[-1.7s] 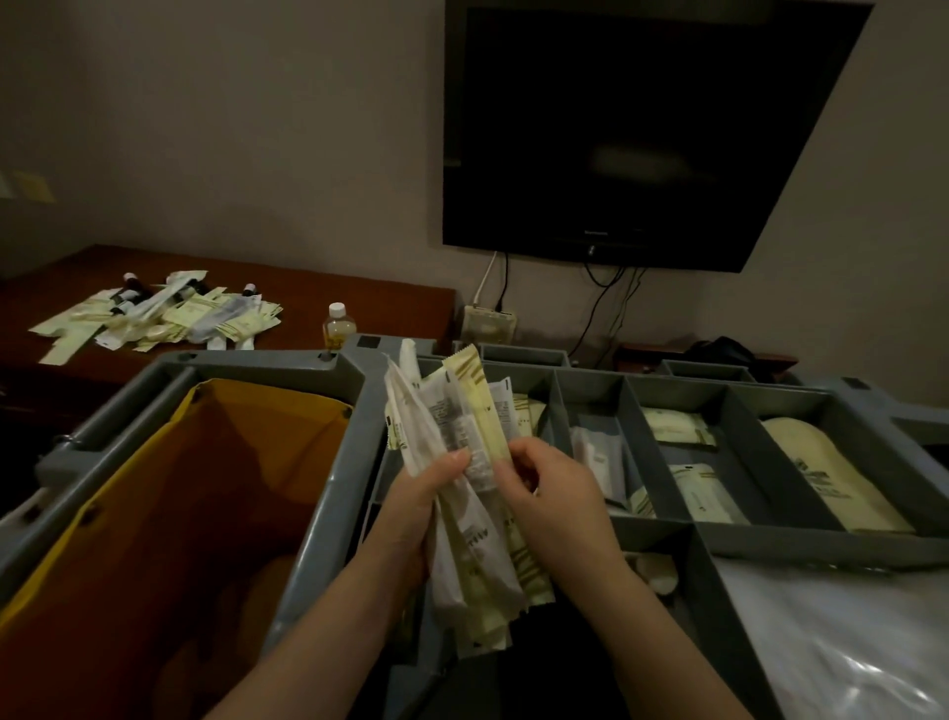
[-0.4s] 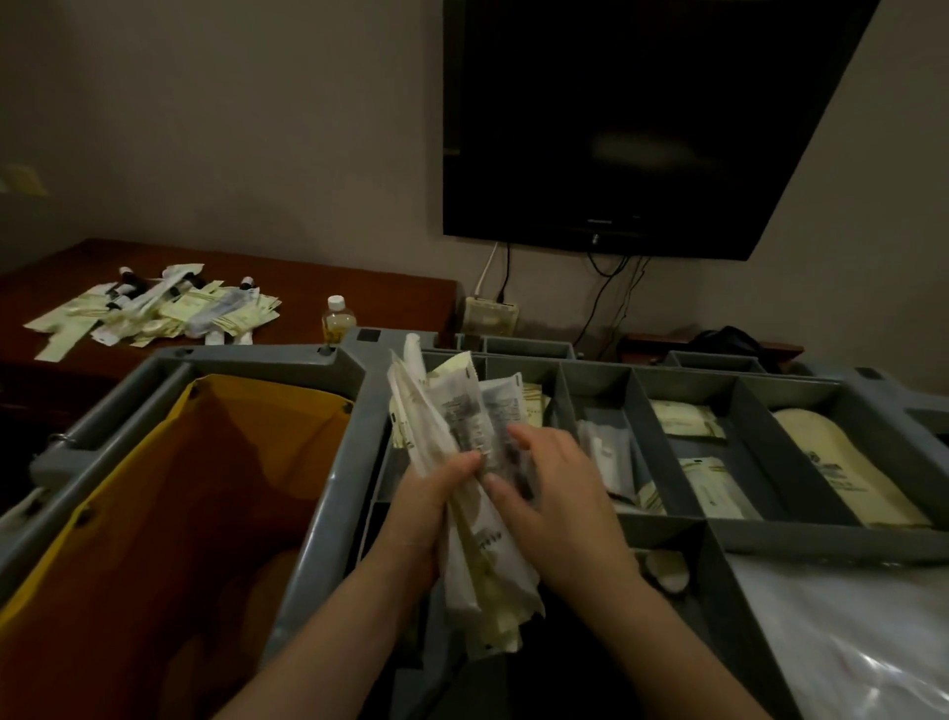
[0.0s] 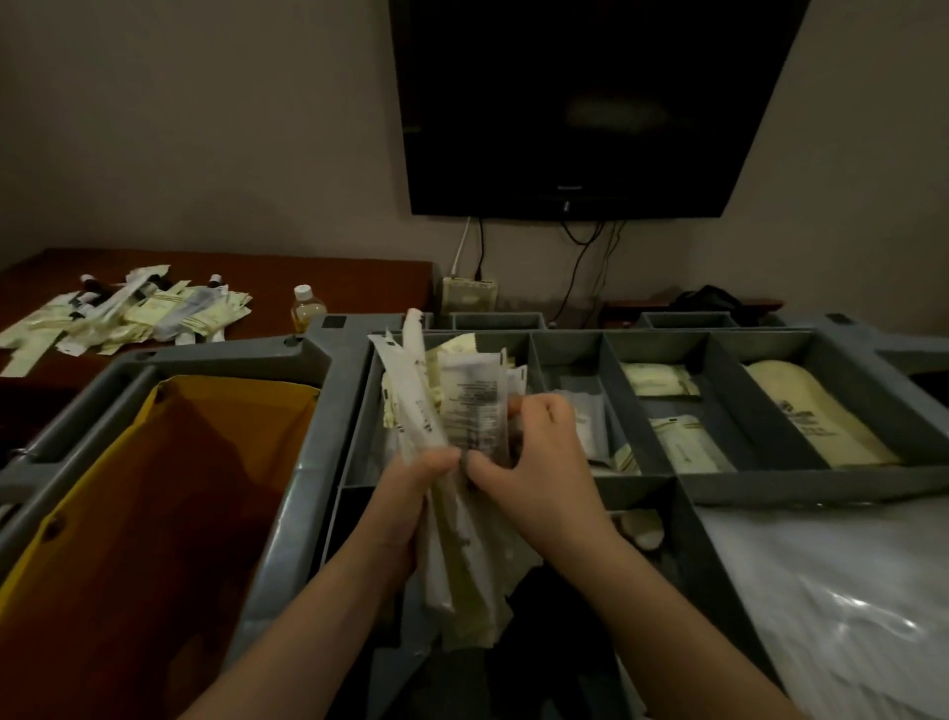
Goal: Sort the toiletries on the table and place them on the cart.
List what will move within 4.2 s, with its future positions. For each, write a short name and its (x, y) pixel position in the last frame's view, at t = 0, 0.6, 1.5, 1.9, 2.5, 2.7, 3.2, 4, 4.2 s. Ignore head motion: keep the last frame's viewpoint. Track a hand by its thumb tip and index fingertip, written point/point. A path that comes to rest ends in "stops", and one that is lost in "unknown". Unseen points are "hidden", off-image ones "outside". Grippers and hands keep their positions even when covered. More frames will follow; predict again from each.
bundle of white and yellow toiletry packets: (449, 497) (448, 497) (484, 484) (497, 486) (483, 479) (477, 475) (441, 468) (328, 449) (334, 447)
translucent razor packet: (476, 408) (519, 411) (659, 398) (659, 398) (659, 398) (659, 398) hidden hidden hidden
translucent razor packet: (515, 389) (460, 400) (534, 418) (552, 419) (612, 403) (579, 405) stops
long white toothbrush packet: (437, 468) (432, 453) (487, 462) (507, 470) (486, 438) (480, 435) (444, 422) (423, 383) (406, 382)
left hand: (467, 462)/(479, 419) (451, 456)/(462, 420) (505, 447)/(500, 419) (521, 460)/(511, 429) (479, 432)/(485, 427) (473, 433)/(480, 428) (452, 426)/(450, 409) (333, 404)/(329, 397) (344, 408)/(342, 395)
right hand: (455, 446)/(485, 404) (503, 421)/(507, 400) (526, 435)/(527, 419) (534, 440)/(543, 437) (610, 382)/(618, 366) (585, 394)/(601, 356) (444, 439)/(451, 403) (412, 369)/(416, 347) (403, 389)/(418, 382)

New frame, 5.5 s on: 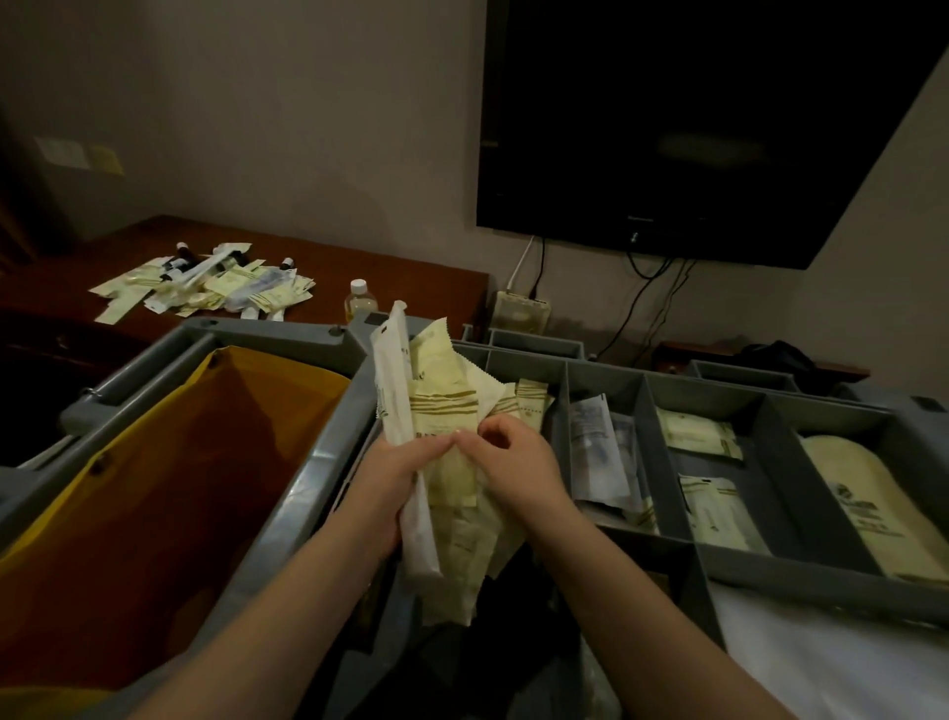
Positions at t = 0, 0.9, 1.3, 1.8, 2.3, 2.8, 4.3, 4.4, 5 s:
bundle of white and yellow toiletry packets: (434, 468) (606, 463) (596, 463) (681, 518) (622, 500) (614, 494) (542, 433) (537, 436) (582, 454)
small yellow striped sachet: (448, 438) (756, 472) (768, 503) (768, 503) (768, 503) hidden hidden hidden hidden
small yellow striped sachet: (434, 353) (624, 349) (613, 351) (747, 435) (771, 445) (747, 440) (747, 440) (747, 440) hidden
small stack of yellow sachets: hidden (668, 512) (661, 517) (727, 625) (688, 567) (682, 547) (640, 486) (671, 456) (706, 445)
small yellow sachet: hidden (639, 395) (626, 402) (639, 419) (652, 436) (645, 425) (542, 377) (538, 378) (597, 395)
left hand: (457, 434)/(454, 410) (632, 436)/(617, 430) (622, 441)/(599, 436) (714, 518)/(688, 466) (652, 487)/(629, 472) (644, 472)/(622, 454) (568, 416)/(548, 410) (563, 418)/(540, 406) (616, 433)/(597, 412)
right hand: (457, 424)/(464, 436) (789, 479)/(820, 434) (762, 450)/(754, 426) (752, 426)/(743, 445) (804, 457)/(807, 456) (730, 435)/(719, 440) (671, 462)/(678, 476) (706, 444)/(707, 454) (739, 436)/(740, 444)

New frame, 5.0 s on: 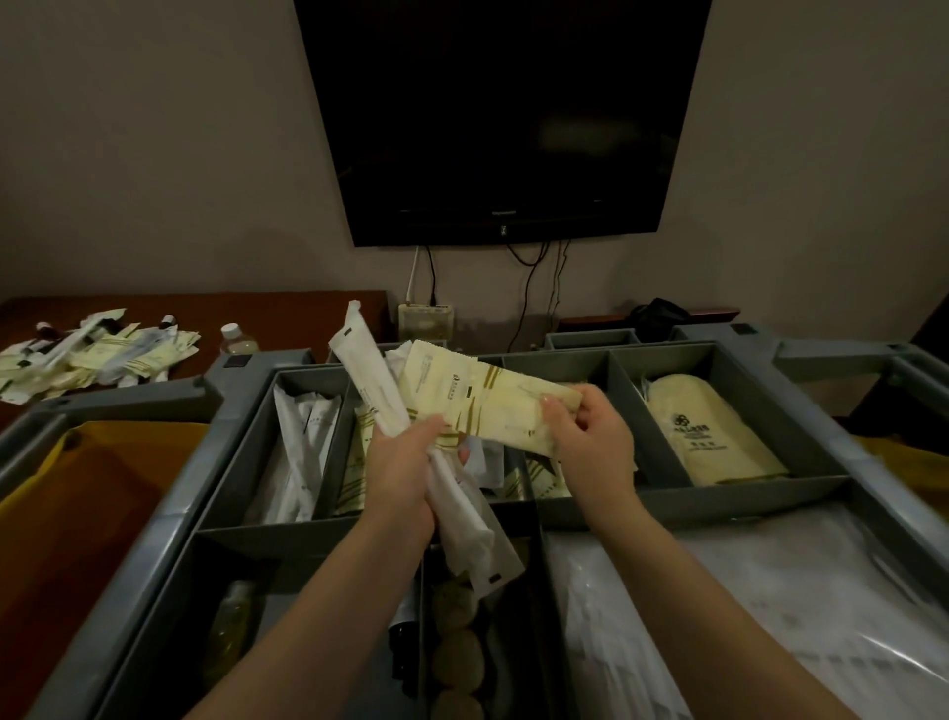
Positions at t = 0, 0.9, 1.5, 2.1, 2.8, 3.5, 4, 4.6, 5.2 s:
bundle of white and yellow toiletry packets: (418, 445) (447, 464) (443, 471) (319, 457) (146, 469) (150, 476) (156, 477) (250, 446) (284, 435)
long white toothbrush packet: (295, 442) (295, 442) (295, 442) (295, 442) (265, 433) (312, 432) (322, 438) hidden hidden
small stack of yellow sachets: (519, 410) (554, 413) (554, 413) (554, 413) hidden hidden hidden hidden hidden
small yellow sachet: (434, 386) (489, 403) (578, 424) stops
long white toothbrush packet: hidden hidden (460, 442) (364, 467) (260, 455) (230, 457) (230, 457) hidden hidden
left hand: (441, 418)/(430, 403) (484, 442)/(468, 411) (471, 447)/(464, 433) (357, 445)/(358, 416) (197, 467)/(198, 451) (202, 466)/(186, 453) (201, 465)/(188, 448) (259, 405)/(264, 403) (275, 410)/(288, 386)
right hand: (545, 394)/(543, 402) (570, 401)/(589, 376) (588, 422)/(628, 395) (367, 460)/(371, 434) (279, 448)/(300, 419) (309, 438)/(308, 397) (317, 470)/(326, 440) (257, 432)/(294, 394) (301, 423)/(307, 392)

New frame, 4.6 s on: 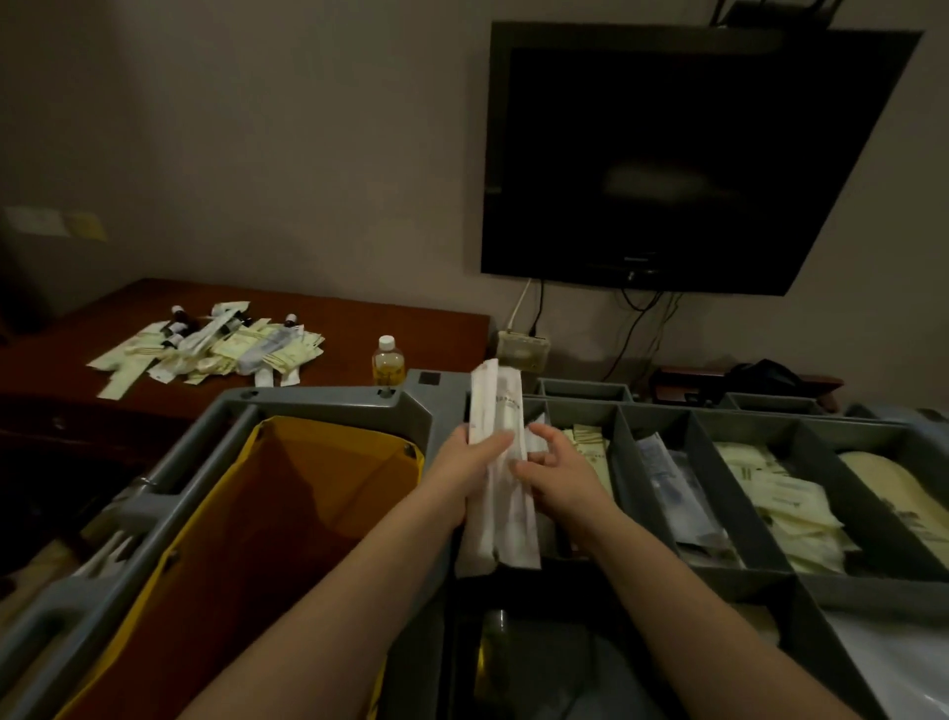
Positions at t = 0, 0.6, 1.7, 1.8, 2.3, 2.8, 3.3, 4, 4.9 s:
bundle of white and yellow toiletry packets: (498, 472) (508, 463) (520, 482) (520, 482) (520, 482) (520, 482) (520, 482) (520, 482) hidden
small dark bottle with white label: (671, 676) (671, 676) (671, 676) (669, 661) (661, 632) (653, 596) (639, 592) (688, 618) (688, 618)
left hand: (512, 433)/(492, 429) (497, 437)/(501, 413) (670, 622)/(680, 587) (688, 686)/(690, 625) (678, 693)/(686, 628) (667, 574)/(670, 580) (630, 561)/(624, 577) outside/(744, 717) unknown
right hand: (509, 459)/(526, 425) (525, 453)/(522, 422) (695, 551)/(682, 535) (710, 563)/(696, 547) (856, 595)/(843, 585) (800, 606)/(791, 601) (802, 609)/(784, 598) outside/(871, 694) outside

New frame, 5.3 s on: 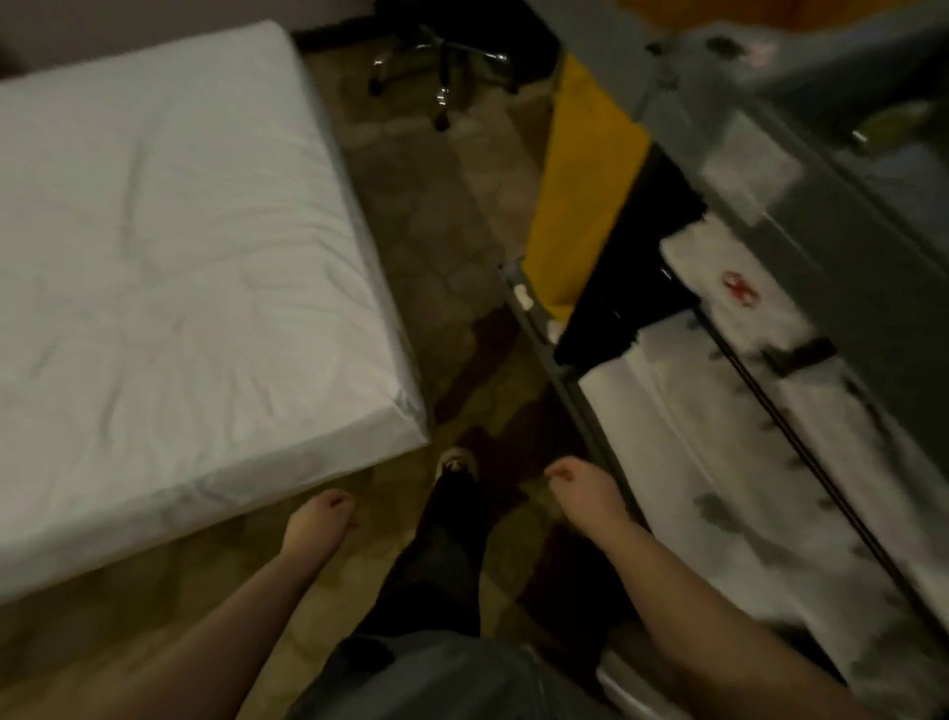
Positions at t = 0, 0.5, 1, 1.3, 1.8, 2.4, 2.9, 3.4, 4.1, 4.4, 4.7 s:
left hand: (348, 501)/(358, 509) (330, 215)/(341, 222) (304, 85)/(314, 90) (319, 8)/(325, 14) outside outside outside outside outside outside outside
right hand: (553, 476)/(541, 471) (493, 229)/(485, 237) outside outside (589, 3)/(583, 16) outside outside outside outside outside outside

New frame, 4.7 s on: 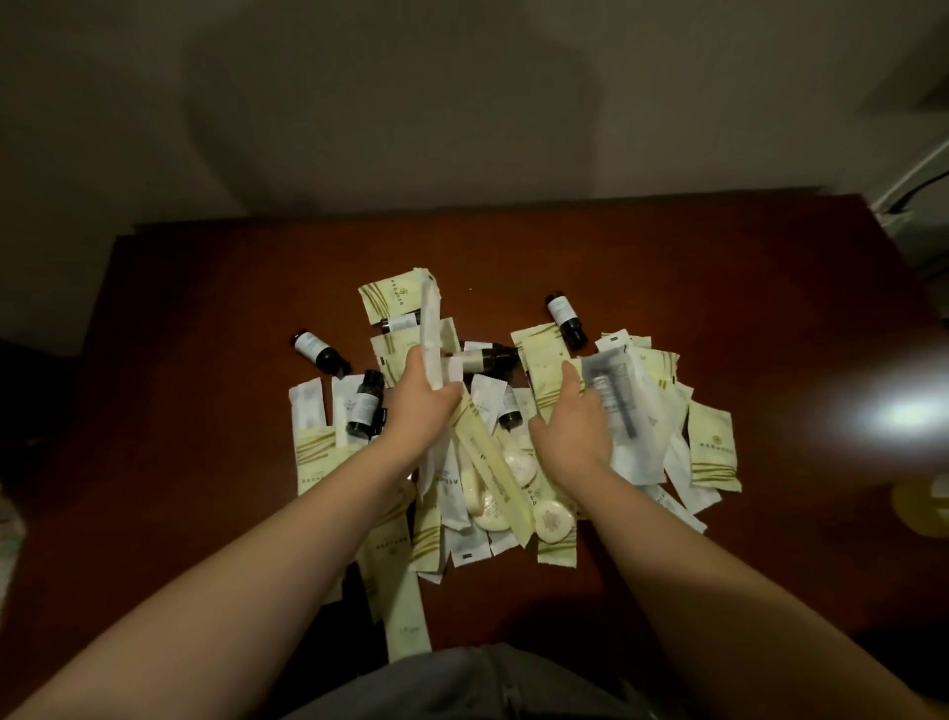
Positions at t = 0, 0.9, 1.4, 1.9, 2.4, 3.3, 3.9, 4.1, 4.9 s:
bundle of long yellow and white packets: (457, 423) (487, 450) (481, 412) (516, 384) (507, 582) outside hidden hidden hidden
left hand: (457, 377)/(438, 347) (492, 429)/(438, 381) (486, 375)/(470, 353) (517, 306)/(500, 275) (533, 477)/(536, 477) unknown
right hand: (535, 416)/(571, 357) (545, 434)/(577, 371) (576, 366)/(621, 302) (519, 329)/(552, 256) (476, 500)/(496, 438) unknown

